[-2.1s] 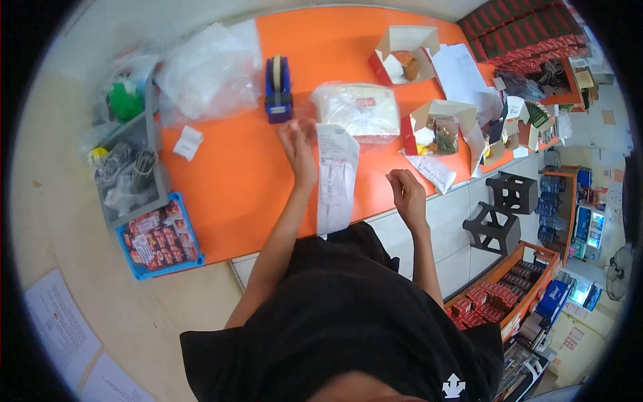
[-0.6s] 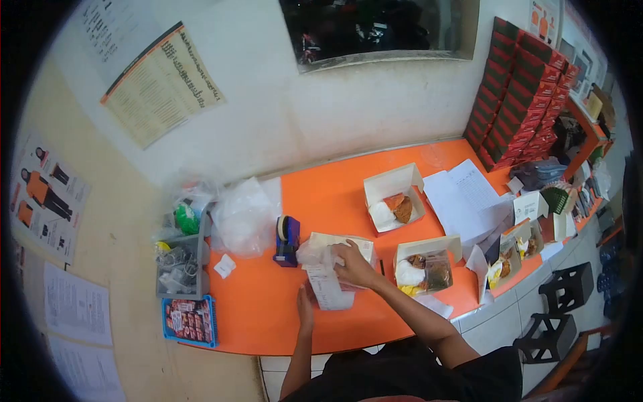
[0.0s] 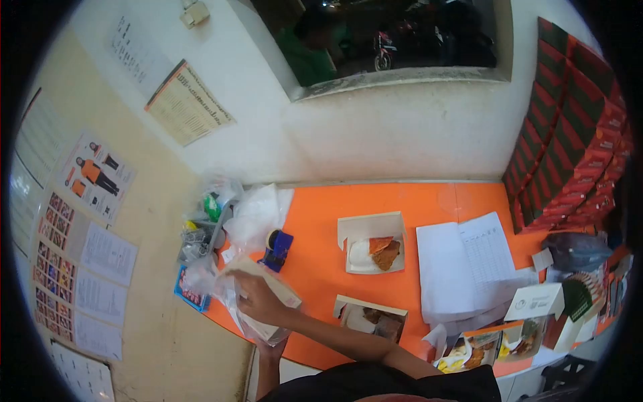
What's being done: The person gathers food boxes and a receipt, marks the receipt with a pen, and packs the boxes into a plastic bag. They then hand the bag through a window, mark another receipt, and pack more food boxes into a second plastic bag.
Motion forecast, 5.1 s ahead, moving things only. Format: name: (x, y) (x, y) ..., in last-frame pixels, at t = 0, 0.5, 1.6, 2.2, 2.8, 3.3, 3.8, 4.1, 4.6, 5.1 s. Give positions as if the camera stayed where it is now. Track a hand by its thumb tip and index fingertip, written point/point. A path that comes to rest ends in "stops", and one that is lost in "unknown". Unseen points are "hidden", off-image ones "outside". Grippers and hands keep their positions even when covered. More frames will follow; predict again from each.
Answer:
tied plastic bag of food boxes with attached receipt: (256, 299) (311, 142) (328, 72) (351, 69) (353, 72) (353, 74) (354, 78) (355, 78) (355, 76) (354, 71)
left hand: (253, 323)/(271, 309) (268, 162)/(320, 143) (341, 83)/(328, 104) (408, 93)/(394, 95) (323, 113)/(321, 117) (344, 81)/(300, 68) (347, 85)/(300, 76) (347, 87)/(302, 77) (343, 83)/(302, 71) (341, 78)/(304, 70)
right hand: (237, 297)/(224, 278) (268, 19)/(280, 21) (324, 54)/(357, 30) (369, 35)/(363, 35) (374, 35)/(365, 35) (373, 35)/(361, 33) (374, 39)/(359, 36) (374, 38)/(360, 36) (374, 35)/(362, 33) (377, 32)/(370, 42)

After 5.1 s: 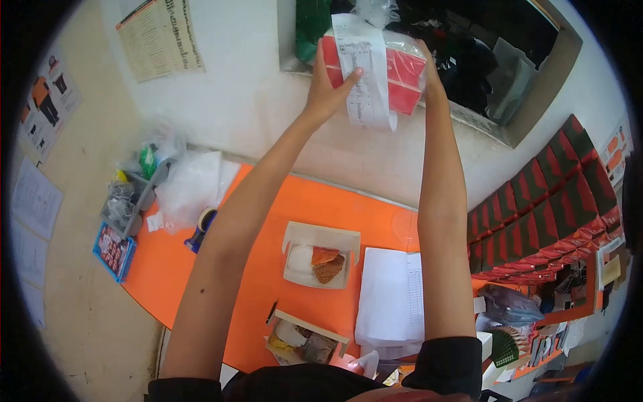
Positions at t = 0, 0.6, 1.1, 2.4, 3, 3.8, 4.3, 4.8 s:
tied plastic bag of food boxes with attached receipt: (375, 68) (370, 67) (367, 65) (367, 66) (371, 67) (363, 57) (375, 46) hidden
left hand: (364, 71)/(320, 41) (340, 71)/(313, 54) (311, 93)/(307, 86) (225, 256)/(234, 266) (211, 319)/(208, 317) (212, 316)/(208, 315) (212, 315)/(207, 310) (272, 315)/(273, 302)
right hand: (417, 40)/(401, 45) (418, 40)/(410, 46) (421, 39)/(412, 44) (417, 40)/(411, 45) (418, 40)/(406, 50) (418, 35)/(414, 38) (429, 33)/(426, 38) (341, 381)/(337, 379)

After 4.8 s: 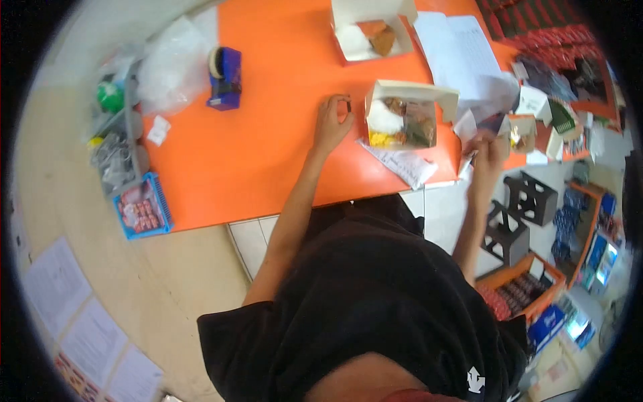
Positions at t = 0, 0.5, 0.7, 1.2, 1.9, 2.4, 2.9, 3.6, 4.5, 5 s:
long white paper receipt: (402, 165) (356, 161) (331, 170) (301, 182) (276, 183) (280, 165) (285, 157) stops
black pen: (349, 105) (349, 105) (349, 105) (349, 105) (342, 103) (292, 179) (315, 164) (308, 187) (315, 180) (316, 139)
left hand: (354, 111)/(347, 96) (354, 163)/(344, 152) (344, 161)/(333, 133) (300, 158)/(288, 143) (281, 154)/(287, 137) (280, 132)/(276, 119) (289, 179)/(278, 145) (290, 190)/(279, 145) unknown
right hand: (482, 135)/(475, 136) (344, 187)/(352, 173) (325, 198)/(327, 183) (310, 192)/(328, 167) (333, 108)/(337, 90) (298, 174)/(287, 164) (299, 156)/(298, 163) (292, 178)/(293, 178) (299, 170)/(305, 179) (294, 151)/(302, 134)

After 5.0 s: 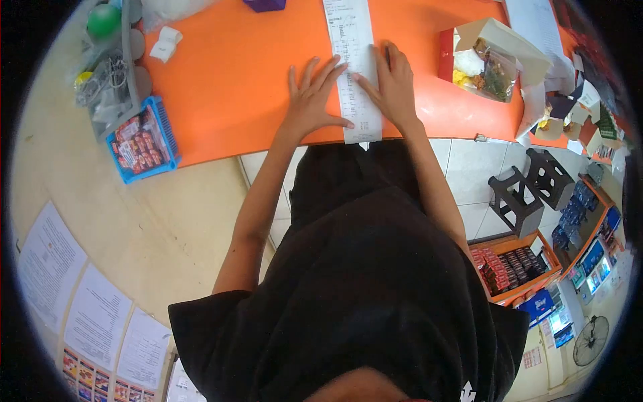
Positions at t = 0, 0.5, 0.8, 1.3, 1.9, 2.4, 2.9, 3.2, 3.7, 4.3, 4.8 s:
long white paper receipt: (354, 65) (357, 63) (360, 65) (399, 74) (388, 112) (323, 69) outside outside stops
cream and red food box with rice and chicken: hidden hidden hidden hidden outside outside outside outside outside (472, 5) (466, 4)
left hand: (353, 128)/(347, 65) (354, 126)/(347, 65) (359, 124)/(354, 67) (409, 73)/(381, 38) (453, 65)/(455, 45) (338, 4)/outside outside outside outside (442, 2)/outside (459, 17)/outside
right hand: (365, 67)/(377, 48) (496, 130)/(509, 124) (519, 115)/(521, 106) (532, 97)/(539, 84) (530, 89)/(528, 78) (525, 89)/(532, 79) outside outside (514, 2)/outside (513, 15)/(511, 0) (501, 33)/(501, 7)

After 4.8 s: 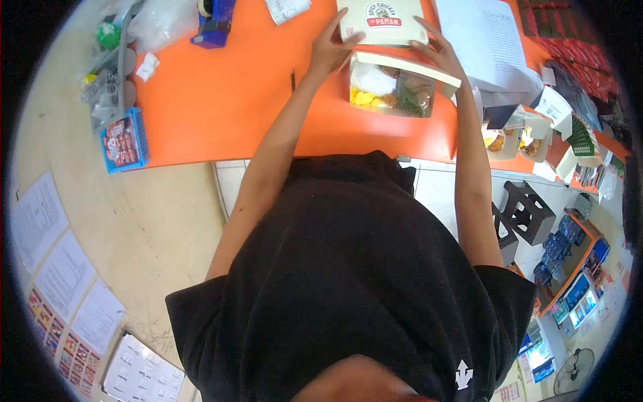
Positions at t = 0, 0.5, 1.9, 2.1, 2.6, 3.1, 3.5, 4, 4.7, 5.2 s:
cream and red food box with rice, egg and chicken: (394, 84) (394, 84) (394, 84) (394, 84) (392, 91) (388, 101) (381, 97) (389, 96) (403, 101) (392, 5)
cream and red food box with rice and chicken: (382, 22) (383, 19) (384, 16) (395, 25) stops
left hand: (364, 35)/(346, 11) (365, 41)/(345, 2) (352, 37)/(358, 28) (345, 42)/(351, 30) (335, 81)/(348, 62) (363, 131)/(358, 96) (354, 123)/(351, 98) (383, 127)/(379, 109) (386, 109)/(377, 86) outside
right hand: (414, 43)/(418, 16) (416, 44)/(417, 16) (426, 47)/(417, 41) (469, 64)/(452, 50) (453, 114)/(455, 100) (423, 133)/(432, 106) (415, 124)/(416, 115) (418, 137)/(419, 128) (438, 129)/(460, 119) (433, 12)/(435, 7)

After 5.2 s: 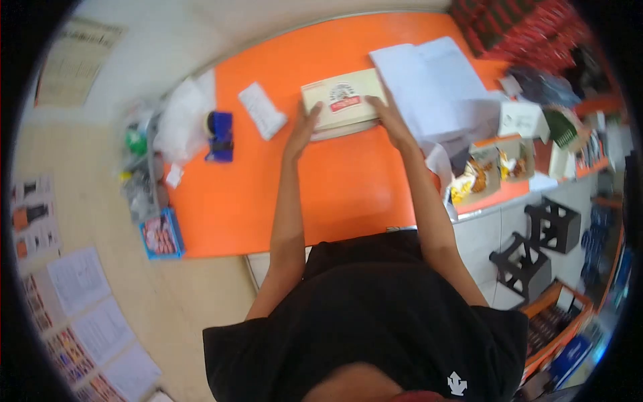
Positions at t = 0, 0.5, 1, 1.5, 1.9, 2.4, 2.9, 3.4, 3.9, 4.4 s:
cream and red food box with rice, egg and chicken: (344, 99) (335, 170) (346, 169) (343, 167) (345, 156) (345, 156) hidden hidden hidden hidden
cream and red food box with rice and chicken: (345, 130) (316, 197) (298, 178) (281, 177) (294, 208) hidden hidden hidden hidden hidden
empty clear plastic bag: hidden hidden (175, 125) (181, 123) (42, 224) outside outside outside outside outside
left hand: (319, 102)/(312, 97) (284, 170)/(280, 153) (180, 131)/(174, 126) (172, 130)/(175, 125) (34, 214)/(28, 216) outside outside outside outside outside
right hand: (370, 97)/(376, 87) (362, 175)/(371, 161) (356, 173)/(364, 160) (354, 172)/(357, 164) (342, 170)/(385, 139) outside outside outside outside outside

